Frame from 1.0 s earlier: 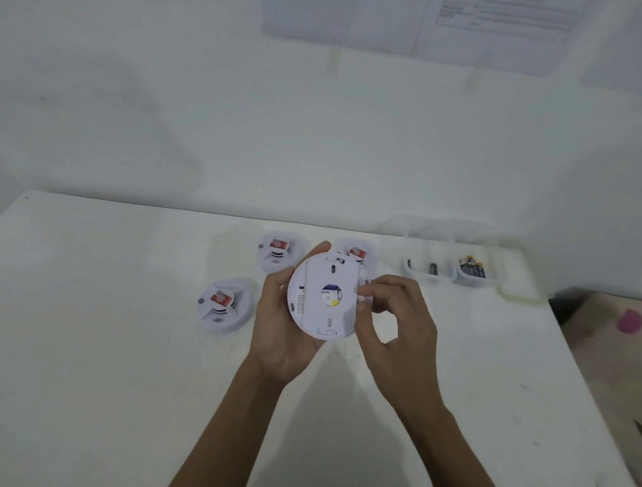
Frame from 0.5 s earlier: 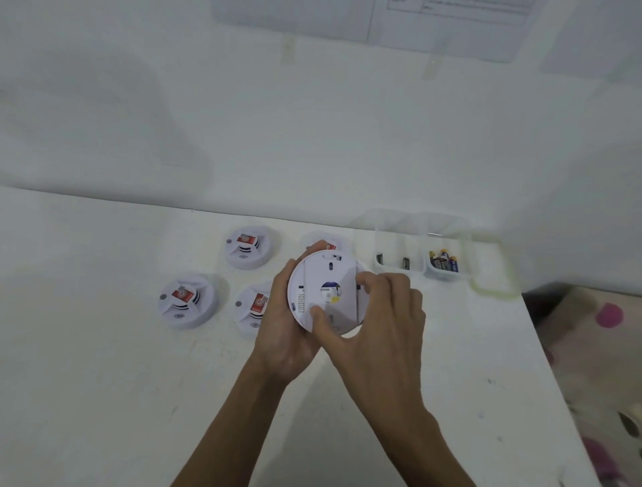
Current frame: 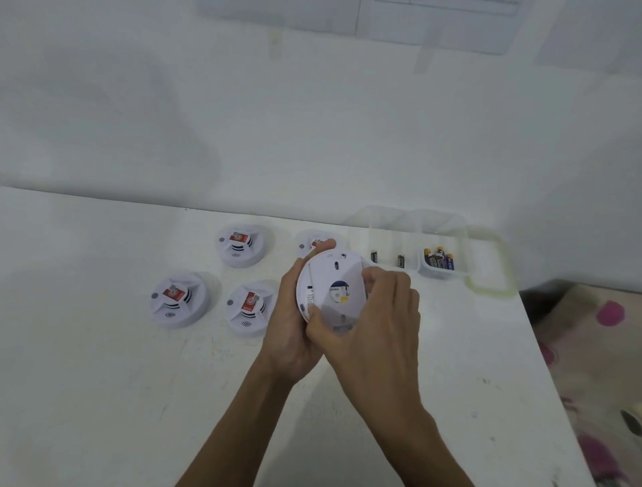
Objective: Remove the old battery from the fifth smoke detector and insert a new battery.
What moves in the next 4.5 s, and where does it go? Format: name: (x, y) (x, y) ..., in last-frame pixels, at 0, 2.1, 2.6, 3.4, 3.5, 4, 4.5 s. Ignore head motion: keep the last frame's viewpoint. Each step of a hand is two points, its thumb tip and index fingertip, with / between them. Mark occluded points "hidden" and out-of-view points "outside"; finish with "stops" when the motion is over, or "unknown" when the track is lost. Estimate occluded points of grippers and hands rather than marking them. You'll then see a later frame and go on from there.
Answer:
white round smoke detector: (332, 290) (316, 280) (308, 270) (313, 280) (315, 281) stops
white battery cover plate: (339, 291) (343, 277) (378, 305) (364, 337) stops
blue and yellow battery: hidden (309, 258) (309, 249) (314, 258) (316, 259) stops
left hand: (302, 274)/(332, 256) (290, 263)/(315, 246) (280, 248)/(314, 237) (284, 254)/(320, 243) (285, 258)/(320, 245) (283, 268)/(314, 255) (304, 275)/(314, 255)
right hand: (304, 307)/(359, 264) (320, 291)/(347, 259) (382, 297)/(379, 299) (371, 314)/(380, 308) (372, 298)/(378, 292) (331, 272)/(342, 268) (337, 266)/(340, 261)

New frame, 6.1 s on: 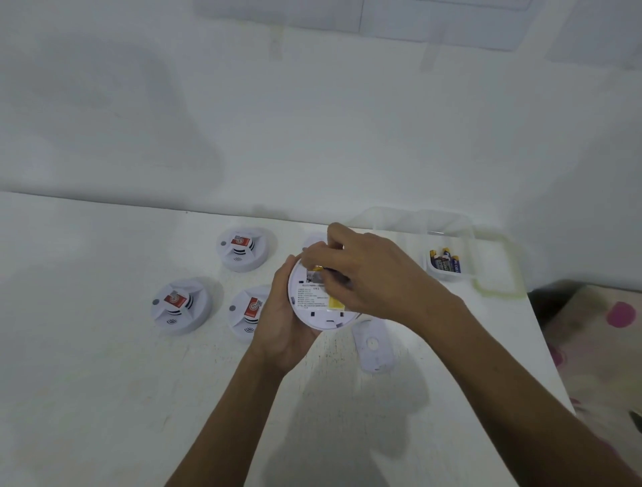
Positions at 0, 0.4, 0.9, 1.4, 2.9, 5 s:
blue and yellow battery: (370, 254) (373, 252) (376, 249) (453, 241) hidden hidden
blue and yellow battery: (319, 267) (335, 279) (357, 249) (446, 243) hidden hidden
black Eveready battery: (380, 258) (380, 258) (380, 258) (380, 258) (388, 264) (320, 282)
left hand: (288, 272)/(321, 260) (300, 280)/(326, 267) (302, 267)/(334, 252) (304, 261)/(342, 251) (299, 272)/(335, 263) (293, 274)/(333, 251)
right hand: (324, 269)/(308, 262) (327, 282)/(313, 275) (353, 261)/(359, 246) (445, 248)/(442, 242) (390, 256)/(391, 251) (321, 280)/(300, 266)

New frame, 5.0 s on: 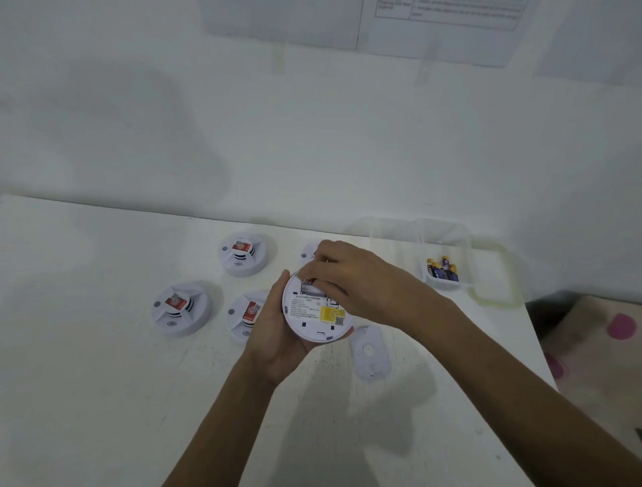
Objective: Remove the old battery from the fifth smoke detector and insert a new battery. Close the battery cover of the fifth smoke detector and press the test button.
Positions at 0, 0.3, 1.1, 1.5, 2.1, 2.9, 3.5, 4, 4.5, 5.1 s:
white round smoke detector: (318, 304) (318, 302) (314, 292) (311, 292) (308, 291) (303, 288) (302, 295) (305, 299) stops
white battery cover plate: (369, 351) (369, 351) (369, 351) (369, 351) (369, 351) (369, 351) (369, 351) (367, 343) (367, 279) (312, 298)
black Eveready battery: (313, 282) (311, 277) (304, 271) (303, 269) (301, 268) (298, 265) (295, 272) (303, 280) (301, 279) hidden
black Eveready battery: hidden hidden (339, 257) (318, 274) (307, 279) (301, 275) (301, 282) (306, 289) (304, 289) hidden
left hand: (290, 277)/(329, 255) (288, 290)/(322, 266) (286, 273)/(320, 259) (280, 277)/(313, 262) (277, 274)/(311, 260) (273, 268)/(306, 255) (276, 273)/(309, 258) (280, 279)/(314, 268) (279, 280)/(310, 266) (272, 285)/(301, 270)
right hand: (317, 283)/(296, 269) (321, 282)/(303, 269) (321, 253)/(331, 252) (329, 266)/(322, 252) (323, 283)/(330, 274) (311, 294)/(317, 283) (361, 310)/(362, 294) (354, 348)/(384, 338) (355, 292)/(374, 305) (284, 315)/(314, 284)

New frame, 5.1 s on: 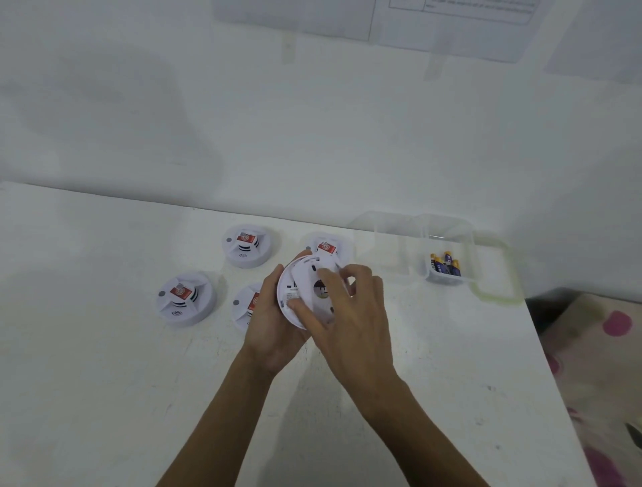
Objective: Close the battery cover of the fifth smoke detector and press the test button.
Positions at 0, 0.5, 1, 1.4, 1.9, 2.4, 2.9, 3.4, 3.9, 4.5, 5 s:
white round smoke detector: (313, 292) (310, 291) (307, 287) (306, 286) (297, 283) (293, 275) (263, 277) (238, 280) (220, 280) stops
white battery cover plate: (321, 288) (312, 291) (308, 284) (306, 282) (300, 280) hidden hidden hidden hidden hidden hidden
left hand: (279, 276)/(308, 262) (278, 270)/(312, 254) (288, 264)/(305, 248) (287, 261)/(301, 251) (281, 258)/(313, 252) (259, 269)/(269, 245) (226, 273)/(238, 249) (199, 273)/(211, 250) (184, 273)/(195, 251) (177, 277)/(189, 254) (176, 275)/(190, 249)
right hand: (293, 305)/(322, 275) (288, 309)/(315, 278) (282, 292)/(310, 263) (283, 289)/(309, 257) (283, 304)/(304, 268) (319, 280)/(306, 266) (294, 281)/(285, 260) (275, 284)/(271, 270) (254, 283)/(242, 266) (254, 289)/(249, 272) (250, 285)/(244, 269)

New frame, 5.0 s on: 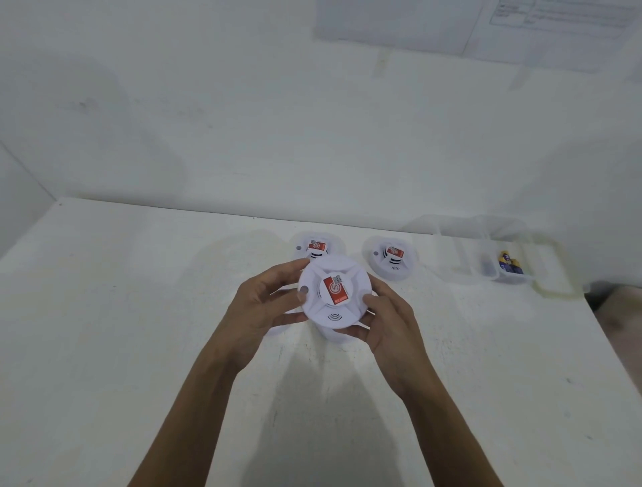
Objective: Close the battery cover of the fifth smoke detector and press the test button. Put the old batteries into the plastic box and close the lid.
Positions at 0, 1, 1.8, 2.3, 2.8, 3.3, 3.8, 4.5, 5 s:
white round smoke detector: (335, 291) (329, 287) (328, 286) (326, 287) (320, 287) (290, 268) (255, 241) (250, 246) (252, 248)
left hand: (309, 287)/(313, 261) (302, 284)/(306, 259) (301, 284)/(305, 258) (299, 286)/(305, 260) (293, 284)/(299, 260) (263, 267)/(264, 249) (232, 236)/(232, 225) (225, 246)/(226, 238) (261, 242)/(270, 233)
right hand: (361, 293)/(354, 278) (358, 288)/(349, 280) (355, 288)/(348, 275) (353, 289)/(346, 276) (348, 287)/(340, 276) (316, 272)/(320, 262) (282, 249)/(273, 244) (280, 260)/(268, 260) (332, 247)/(322, 237)

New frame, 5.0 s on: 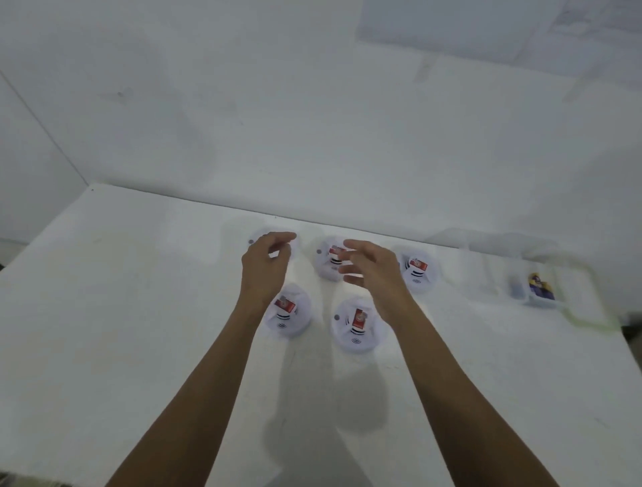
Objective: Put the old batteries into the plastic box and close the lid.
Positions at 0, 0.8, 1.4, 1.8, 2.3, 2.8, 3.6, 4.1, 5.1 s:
clear plastic box with batteries: (542, 279) (542, 279) (544, 278) (556, 293) (525, 350) (458, 380) (434, 381) (438, 386) (436, 388)
clear lid with green rim: (586, 296) (586, 296) (584, 294) (604, 304) outside (501, 338) (440, 374) (437, 378) (436, 381)
left hand: (283, 244)/(293, 236) (527, 296)/(534, 287) (575, 312)/(557, 297) (570, 316)/(555, 322) (502, 355)/(512, 356) (422, 365)/(428, 357) (392, 356)/(397, 353) (388, 357)/(397, 348) (400, 367)/(391, 347)
right hand: (354, 256)/(345, 245) (611, 294)/(598, 281) (618, 318)/(632, 311) (634, 327)/(639, 338) outside (565, 399)/(557, 362) (502, 438)/(480, 407) (497, 423)/(493, 400) (491, 402)/(498, 385)

